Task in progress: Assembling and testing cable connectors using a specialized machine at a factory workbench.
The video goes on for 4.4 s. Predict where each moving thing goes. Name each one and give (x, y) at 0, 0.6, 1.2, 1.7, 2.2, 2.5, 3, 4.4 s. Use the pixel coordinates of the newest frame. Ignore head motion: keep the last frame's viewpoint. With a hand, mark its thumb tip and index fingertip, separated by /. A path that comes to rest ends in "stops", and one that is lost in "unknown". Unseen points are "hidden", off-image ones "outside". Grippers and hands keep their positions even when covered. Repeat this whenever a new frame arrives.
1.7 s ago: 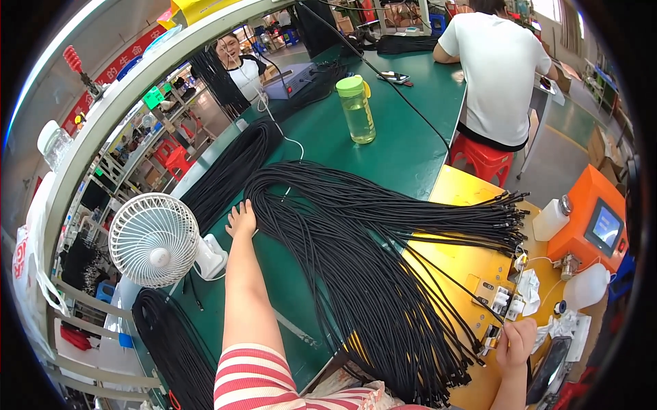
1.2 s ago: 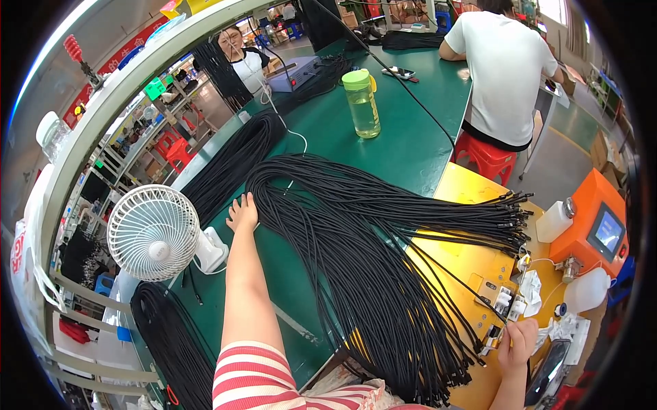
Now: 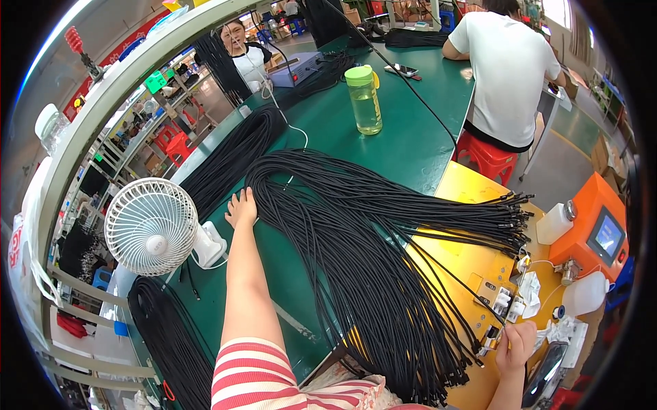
black braided cable: (458, 281) (462, 281) (466, 274) (461, 274) (471, 269) (474, 269) (462, 274) (467, 266)
left hand: (249, 189)/(241, 190) (258, 196)/(244, 196) (261, 204)/(246, 201) (261, 205)/(247, 203) (266, 204)/(252, 203) (262, 205)/(250, 205) (259, 216)/(251, 212) (478, 319)/(493, 310)
right hand: (504, 332)/(508, 328) (506, 324)/(508, 324) (513, 320)/(515, 318) (512, 323)/(515, 320) (525, 316)/(526, 311) (527, 315)/(527, 310) (517, 324)/(519, 318) (501, 329)/(505, 323)

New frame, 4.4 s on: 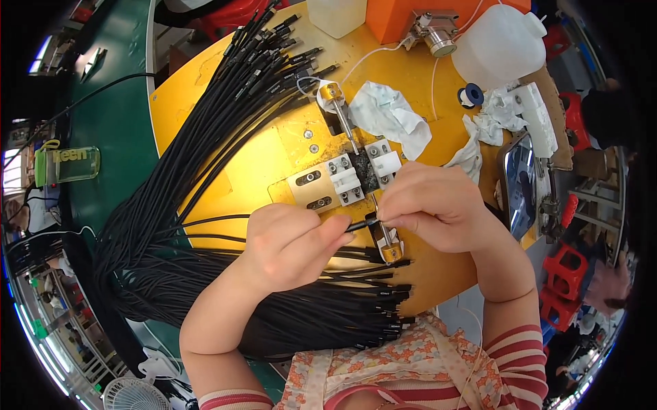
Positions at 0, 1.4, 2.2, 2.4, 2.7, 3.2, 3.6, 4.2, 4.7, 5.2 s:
crumpled white wiping cloth: (390, 118) (390, 118) (351, 165) (348, 159) (350, 160) (355, 157) (438, 124) (435, 112) stops
left hand: (340, 232)/(345, 215) (319, 203)/(341, 177) (326, 302)/(316, 283) (331, 311)/(317, 290) (332, 311)/(316, 291) (333, 313)/(315, 294) (323, 276)/(313, 262) (316, 91)/(322, 82) stops
right hand: (387, 224)/(383, 217) (399, 186)/(384, 167) (354, 159)/(356, 144) (359, 153)/(366, 144) (368, 154)/(373, 152) (368, 153)/(378, 153) (438, 126)/(434, 107) (407, 157)/(399, 133) (403, 178)/(391, 154) (404, 181)/(390, 163)

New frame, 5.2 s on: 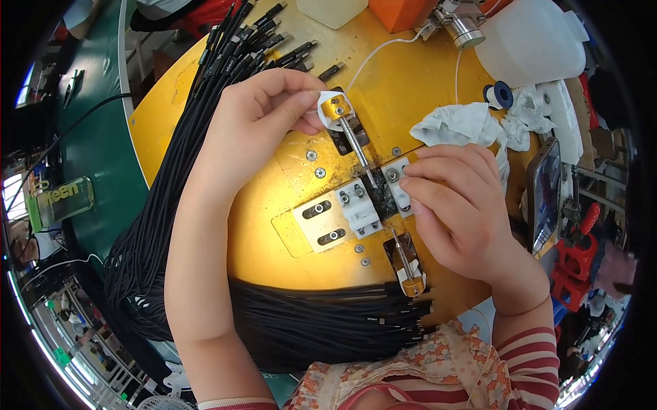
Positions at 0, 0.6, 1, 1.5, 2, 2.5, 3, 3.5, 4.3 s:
black braided cable: hidden hidden hidden hidden hidden (245, 156) (195, 182) (229, 295) (247, 218)
black braided cable: hidden hidden hidden hidden hidden hidden hidden (226, 291) (236, 249)
black braided cable: hidden hidden hidden hidden hidden hidden hidden (222, 295) (235, 256)
left hand: (312, 95)/(323, 90) (311, 92)/(318, 89) (312, 90)/(319, 89) (313, 89)/(320, 89) (247, 145)/(233, 122) (217, 191)/(206, 175) (174, 184)/(170, 186) (346, 249)/(352, 225) (332, 241)/(361, 214)

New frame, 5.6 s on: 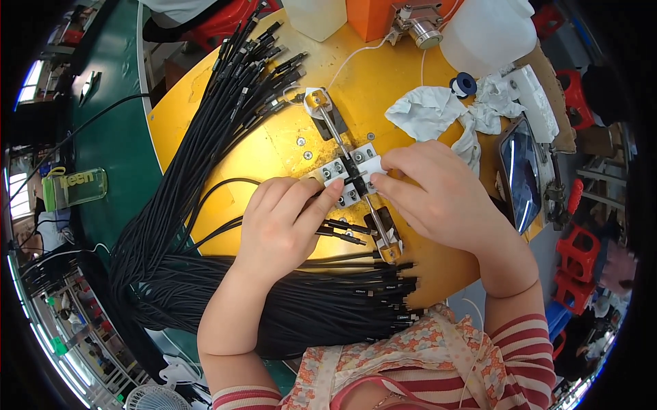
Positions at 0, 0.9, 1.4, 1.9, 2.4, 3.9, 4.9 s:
black braided cable: (231, 221) (237, 242) (238, 234) (240, 234) (225, 240) (237, 244) hidden
black braided cable: (231, 228) (235, 246) (231, 242) (234, 241) (223, 244) (239, 265) (236, 246)
left hand: (310, 214)/(337, 183) (338, 249)/(343, 227) (308, 216)/(338, 184) (309, 216)/(339, 182) (318, 230)/(334, 220) (352, 306)/(331, 304) (341, 247)/(338, 234)
right hand: (392, 197)/(382, 179) (383, 243)/(375, 235) (377, 179)/(370, 169) (389, 189)/(377, 173) (387, 211)/(385, 202) (369, 304)/(372, 294) (383, 244)/(376, 235)

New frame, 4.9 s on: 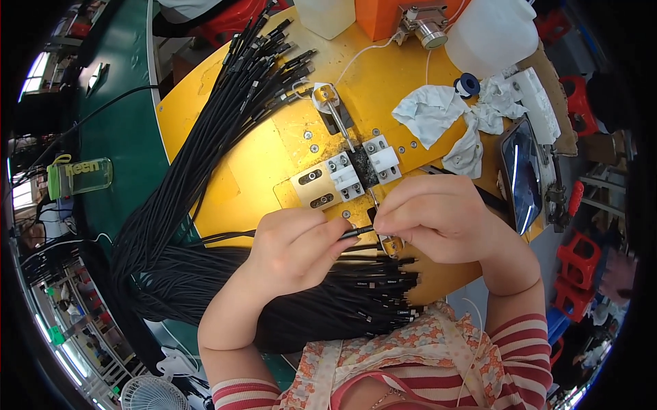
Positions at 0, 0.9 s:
black braided cable: (241, 234) (241, 216)
left hand: (344, 239)/(342, 225) (322, 202)/(344, 173)
right hand: (385, 235)/(379, 226) (385, 179)/(379, 167)

